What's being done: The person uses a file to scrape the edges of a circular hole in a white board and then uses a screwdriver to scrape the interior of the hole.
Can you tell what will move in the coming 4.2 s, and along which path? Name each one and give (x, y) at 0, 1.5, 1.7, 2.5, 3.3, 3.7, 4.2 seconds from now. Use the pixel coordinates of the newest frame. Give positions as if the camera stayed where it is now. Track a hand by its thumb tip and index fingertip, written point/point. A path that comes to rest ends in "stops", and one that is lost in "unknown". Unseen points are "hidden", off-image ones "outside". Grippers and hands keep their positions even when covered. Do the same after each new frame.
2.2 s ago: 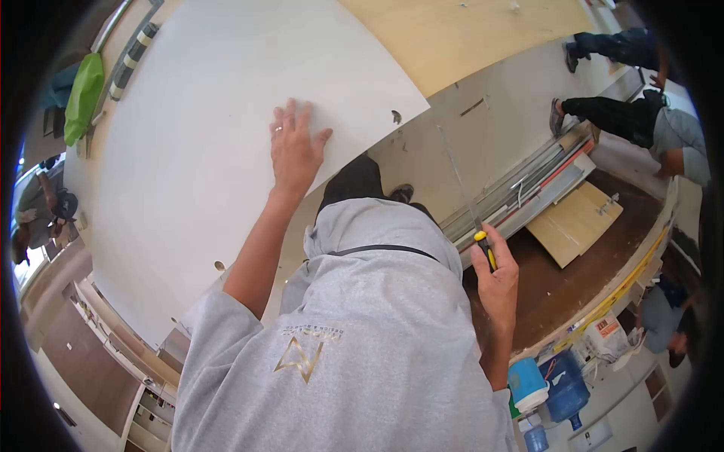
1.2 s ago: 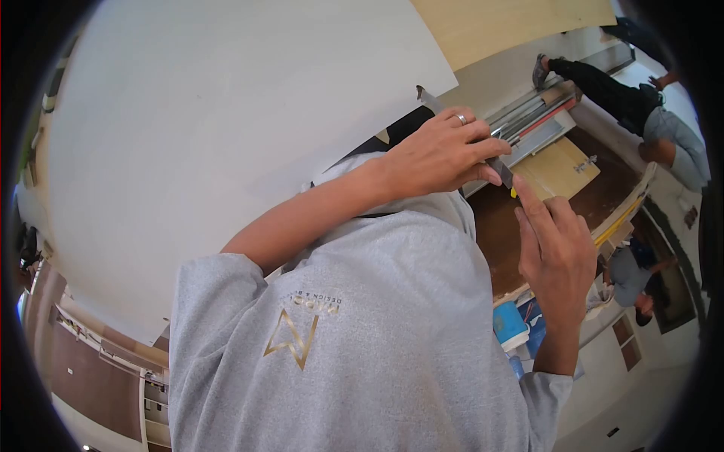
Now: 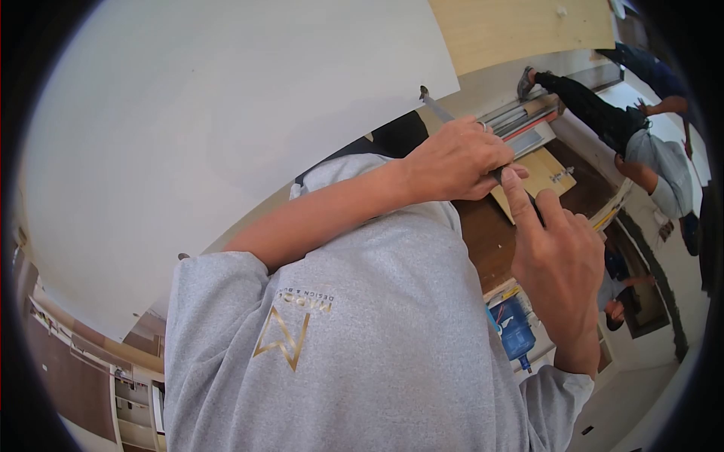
metal file with yellow and black handle: (493, 167) (497, 157) (498, 147) (496, 156) (497, 164) (488, 166) (500, 168)
left hand: (514, 181)/(490, 172) (527, 160)/(490, 161) (526, 149)/(489, 152) (511, 160)/(496, 156) (513, 164)/(502, 160) (519, 169)/(485, 163) (524, 171)/(489, 164)
right hand: (532, 227)/(516, 174) (543, 205)/(519, 157) (551, 195)/(517, 144) (539, 203)/(516, 153) (532, 209)/(517, 161) (520, 213)/(505, 166) (533, 218)/(524, 169)

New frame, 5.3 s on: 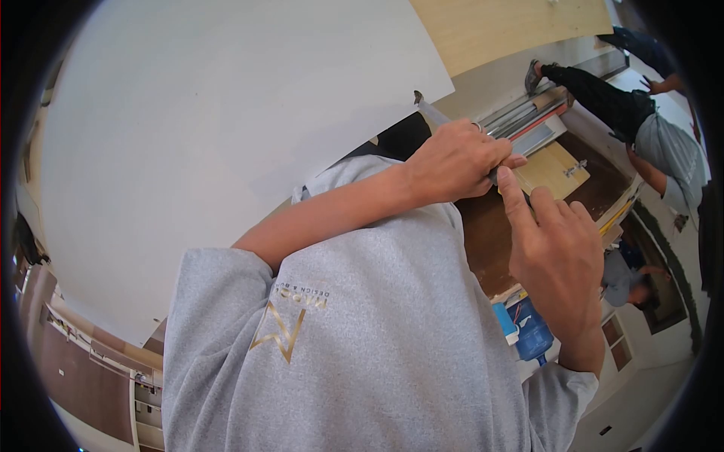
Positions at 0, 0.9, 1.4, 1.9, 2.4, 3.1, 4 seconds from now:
metal file with yellow and black handle: (491, 173) (487, 176) (490, 178) (486, 180) (486, 181) (487, 179) (484, 187)
left hand: (512, 174)/(487, 167) (511, 177)/(476, 169) (506, 181)/(494, 168) (506, 177)/(479, 169) (501, 181)/(482, 172) (512, 181)/(482, 172) (507, 186)/(478, 179)
right hand: (528, 217)/(508, 171) (512, 219)/(502, 174) (518, 222)/(514, 176) (514, 220)/(504, 177) (510, 223)/(504, 179) (516, 223)/(503, 177) (510, 232)/(499, 187)

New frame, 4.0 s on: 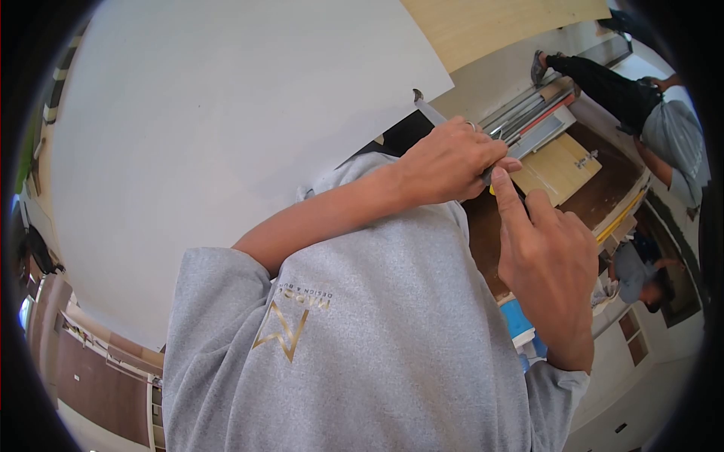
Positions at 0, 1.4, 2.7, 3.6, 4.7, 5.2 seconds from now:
left hand: (511, 174)/(482, 169) (496, 169)/(497, 160) (506, 165)/(487, 157) (496, 160)/(496, 155) (481, 166)/(478, 159) (492, 170)/(486, 161)
right hand: (516, 219)/(501, 174) (519, 207)/(509, 164) (522, 215)/(513, 166) (522, 206)/(507, 160) (503, 209)/(496, 169) (510, 213)/(504, 171)

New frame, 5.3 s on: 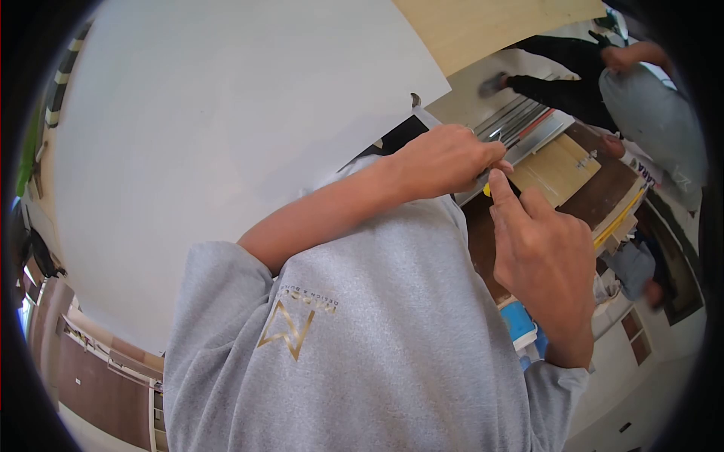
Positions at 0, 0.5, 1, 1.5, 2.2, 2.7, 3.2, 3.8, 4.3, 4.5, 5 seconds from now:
metal file with yellow and black handle: (481, 177) (478, 179) (482, 216) (488, 178) (484, 164) (473, 167) (484, 163) (482, 161) stops
left hand: (485, 176)/(481, 165) (492, 173)/(481, 165) (481, 201)/(484, 196) (492, 175)/(492, 168) (488, 161)/(491, 154) (485, 166)/(484, 157) (500, 162)/(491, 158) (499, 158)/(490, 152) (497, 154)/(494, 145) (500, 154)/(495, 147) (504, 157)/(503, 147)
right hand: (504, 218)/(498, 177) (510, 222)/(498, 181) (507, 269)/(498, 227) (522, 227)/(514, 182) (520, 209)/(506, 161) (501, 209)/(485, 170) (517, 197)/(499, 156) (518, 200)/(498, 154) (523, 189)/(505, 149) (525, 193)/(503, 149) (521, 189)/(505, 150)

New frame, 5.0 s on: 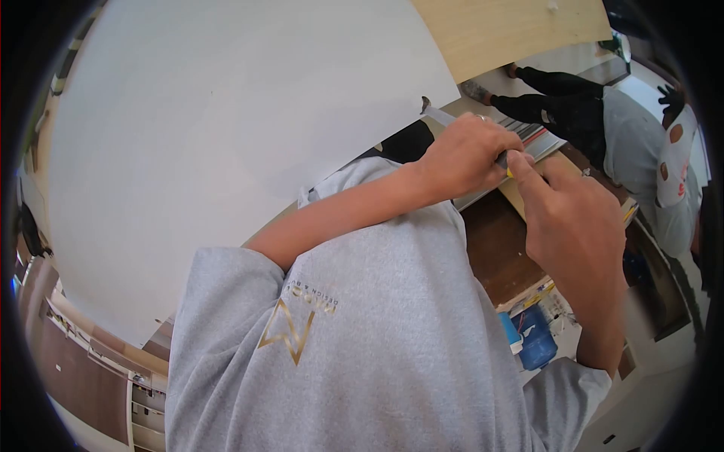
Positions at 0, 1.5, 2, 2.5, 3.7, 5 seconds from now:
metal file with yellow and black handle: (499, 159) (518, 175) (542, 209) (517, 190) (464, 132) (432, 114)
left hand: (516, 163)/(516, 153) (539, 208)/(532, 180) (558, 215)/(549, 187) (541, 203)/(527, 188) (497, 150)/(491, 133) (468, 131)/(460, 123)
right hand: (535, 192)/(523, 154) (569, 222)/(566, 186) (594, 286)/(599, 256) (569, 203)/(573, 197) (502, 160)/(500, 131) (470, 138)/(463, 119)

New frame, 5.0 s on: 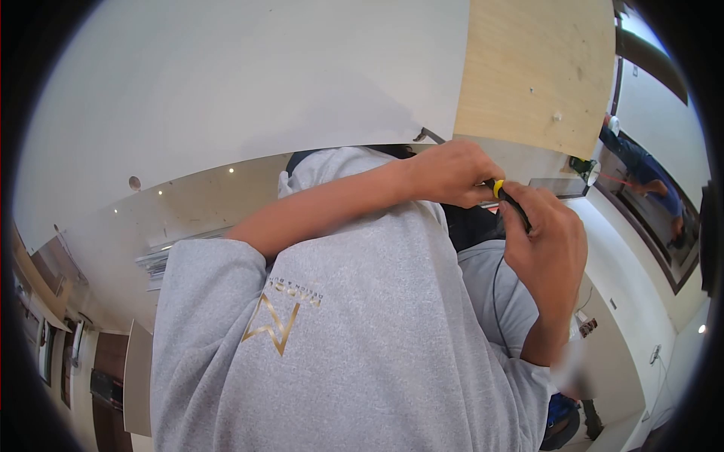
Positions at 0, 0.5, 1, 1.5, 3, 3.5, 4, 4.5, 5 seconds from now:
metal file with yellow and black handle: (477, 172) (465, 167) (485, 188) (468, 171) (469, 182) (464, 179) (479, 187) (477, 189) (463, 180)
left hand: (489, 197)/(487, 188) (478, 182)/(473, 176) (491, 200)/(501, 192) (482, 183)/(490, 178) (478, 195)/(493, 191) (480, 188)/(490, 186) (494, 197)/(502, 194) (485, 197)/(498, 195) (477, 187)/(494, 180)
right hand: (508, 203)/(510, 188) (493, 199)/(497, 190) (516, 220)/(518, 206) (500, 210)/(499, 194) (501, 226)/(502, 207) (494, 224)/(491, 214) (510, 233)/(513, 225) (508, 232)/(509, 229) (496, 229)/(491, 221)

